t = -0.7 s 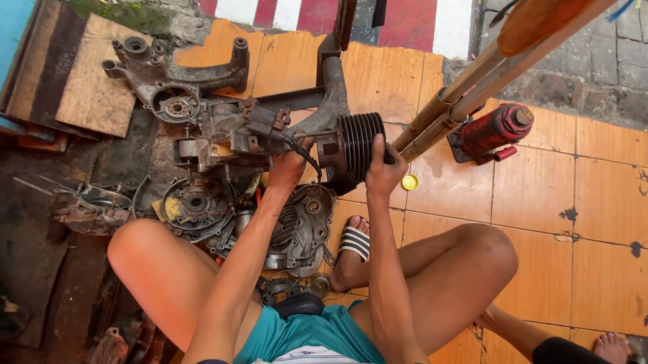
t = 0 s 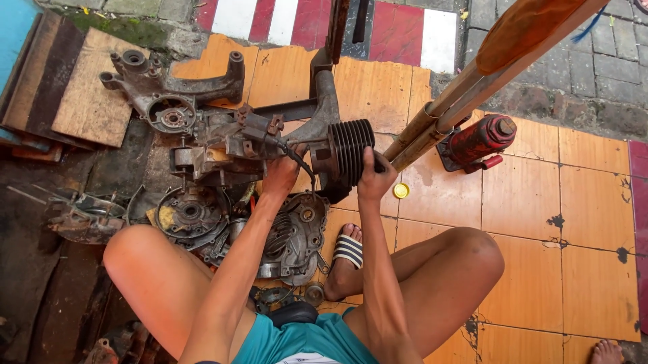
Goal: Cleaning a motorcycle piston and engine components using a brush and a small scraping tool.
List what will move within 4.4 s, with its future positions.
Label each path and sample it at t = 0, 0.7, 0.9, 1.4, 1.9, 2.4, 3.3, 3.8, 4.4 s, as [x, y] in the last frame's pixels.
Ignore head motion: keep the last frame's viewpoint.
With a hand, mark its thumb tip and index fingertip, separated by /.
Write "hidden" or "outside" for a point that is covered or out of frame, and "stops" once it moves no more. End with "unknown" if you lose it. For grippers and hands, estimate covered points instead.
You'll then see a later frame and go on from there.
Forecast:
thin orange-handled brush: [253, 204] [253, 204] [253, 204] [253, 204] [253, 204] [253, 204] [251, 226] [255, 226] [300, 212]
left hand: [302, 156]/[305, 144] [301, 151]/[301, 147] [300, 151]/[302, 147] [302, 149]/[303, 145] [304, 151]/[305, 146] [299, 154]/[303, 147] [244, 211]/[242, 203] [262, 250]/[249, 209] [279, 252]/[270, 206]
right hand: [367, 149]/[366, 154] [369, 151]/[367, 152] [367, 148]/[366, 151] [366, 133]/[363, 150] [370, 134]/[363, 152] [367, 137]/[363, 149] [243, 258]/[260, 240] [264, 247]/[265, 235] [297, 226]/[306, 217]

